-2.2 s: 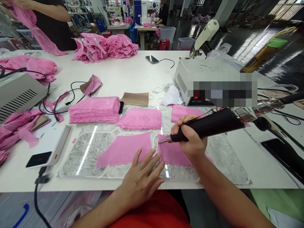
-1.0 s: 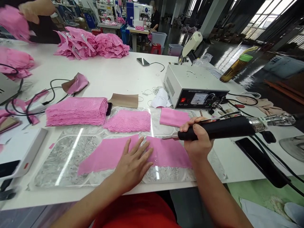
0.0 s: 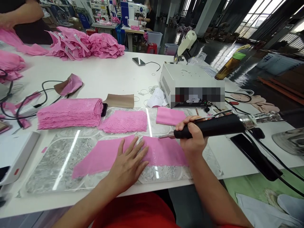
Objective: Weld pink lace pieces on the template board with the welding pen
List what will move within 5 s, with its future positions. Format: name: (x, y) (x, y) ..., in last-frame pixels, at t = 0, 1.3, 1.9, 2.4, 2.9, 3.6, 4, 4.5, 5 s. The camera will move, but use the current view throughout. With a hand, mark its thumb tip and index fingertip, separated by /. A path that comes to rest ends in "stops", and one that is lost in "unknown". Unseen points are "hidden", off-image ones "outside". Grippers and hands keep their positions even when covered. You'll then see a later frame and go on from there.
black welding pen: (212, 126) (216, 124) (230, 123) (237, 125) (251, 139) (244, 135) (261, 147) (271, 153) (282, 161)
right hand: (189, 124)/(192, 122) (190, 122)/(194, 123) (202, 120)/(206, 120) (209, 121)/(213, 121) (220, 132)/(224, 131) (216, 130)/(218, 131) (227, 139)/(231, 138) (236, 144)/(238, 143) (243, 150)/(246, 149)

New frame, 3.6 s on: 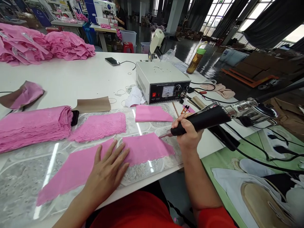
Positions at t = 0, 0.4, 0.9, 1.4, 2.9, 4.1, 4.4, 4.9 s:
black welding pen: (203, 120) (216, 127) (222, 131) (229, 135) (205, 145) stops
layered pink lace piece: (146, 148) (146, 148) (146, 148) (146, 148) (115, 150) (84, 178) (38, 105) (32, 130)
layered pink lace piece: (76, 170) (76, 170) (76, 170) (76, 170) (76, 170) (76, 186) (33, 107) (27, 133)
left hand: (125, 163)/(130, 149) (125, 163)/(130, 149) (126, 163)/(130, 149) (126, 163)/(131, 149) (92, 146)/(95, 146) (34, 203)/(37, 204) outside outside/(8, 144)
right hand: (182, 120)/(185, 120) (192, 126)/(194, 124) (199, 129)/(201, 127) (204, 132)/(207, 132) (160, 180)/(160, 170) (101, 172)/(109, 174) (38, 97)/(49, 101) (75, 130)/(77, 128)

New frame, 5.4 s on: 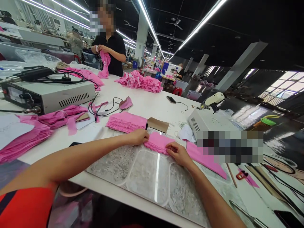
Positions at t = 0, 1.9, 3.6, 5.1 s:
sheer pink lace piece: (158, 142) (147, 164) stops
right hand: (167, 149)/(166, 148) outside unknown

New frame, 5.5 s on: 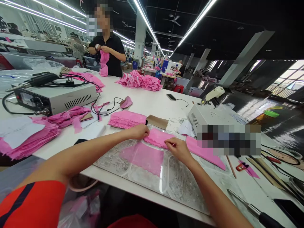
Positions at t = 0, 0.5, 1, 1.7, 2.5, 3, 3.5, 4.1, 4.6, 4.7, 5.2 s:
sheer pink lace piece: (159, 137) (154, 136) (161, 134) (202, 172) (201, 178) stops
smooth pink fabric piece: hidden hidden hidden hidden (204, 145) (201, 144) (204, 146) (200, 173) stops
left hand: (150, 137)/(150, 134) (150, 136)/(149, 134) (160, 139)/(156, 137) (177, 172)/(177, 172) (191, 148)/(190, 147) (193, 144)/(190, 141) (195, 146)/(192, 145) (179, 176)/(181, 181) (180, 175)/(181, 179) (181, 174)/(181, 179) (183, 174)/(183, 178)
right hand: (167, 142)/(164, 143) (156, 137)/(153, 138) (165, 129)/(163, 128) (217, 178)/(220, 189) (211, 152)/(207, 150) (207, 151)/(203, 150) (206, 155)/(202, 153) (211, 188)/(207, 187) (212, 186)/(208, 184) stops

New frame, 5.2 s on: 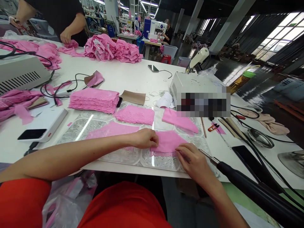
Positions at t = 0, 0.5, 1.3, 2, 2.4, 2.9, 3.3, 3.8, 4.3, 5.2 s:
smooth pink fabric piece: (169, 141) (169, 139) (169, 142) (161, 144) (161, 144) (161, 144) (161, 144) (161, 144) (161, 144) (167, 141)
smooth pink fabric piece: hidden hidden (170, 143) (155, 134) (110, 138) (122, 137) (121, 136) (119, 137) (119, 137) (113, 130)
left hand: (154, 146)/(154, 149) (155, 145)/(154, 148) (154, 146)/(154, 149) (144, 142)/(149, 137) (108, 114)/(114, 129) (106, 134)/(114, 127) (104, 131)/(113, 125) (103, 136)/(109, 128) (103, 139)/(110, 132) (144, 153)/(151, 151)
right hand: (178, 151)/(174, 150) (165, 149)/(162, 150) (185, 143)/(182, 141) (161, 118)/(158, 116) (107, 129)/(100, 129) (141, 140)/(143, 142) (138, 144)/(138, 147) (138, 134)/(136, 134) (139, 129)/(137, 131) (196, 153)/(192, 151)

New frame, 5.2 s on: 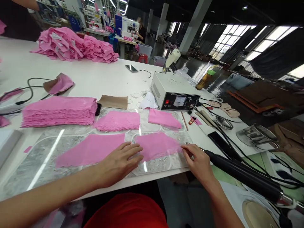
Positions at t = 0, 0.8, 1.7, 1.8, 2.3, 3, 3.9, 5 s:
black welding pen: (245, 174) (245, 174) (245, 174) (245, 174) (245, 174) (245, 174) (236, 160) (250, 156)
sheer pink lace piece: (158, 146) (161, 145) (160, 147) (160, 147) (168, 144) stops
smooth pink fabric piece: (158, 144) (161, 143) (160, 145) (160, 145) (168, 143) stops
left hand: (136, 163)/(143, 158) (144, 161)/(150, 153) (145, 164)/(148, 154) (144, 163)/(147, 153) (159, 152)/(166, 148) (154, 155)/(166, 149) stops
right hand: (184, 149)/(180, 148) (180, 140)/(180, 143) (183, 147)/(184, 150) (183, 147)/(184, 149) (192, 155)/(189, 151) (191, 157)/(185, 149) (208, 156)/(227, 150) (235, 153)/(231, 147)

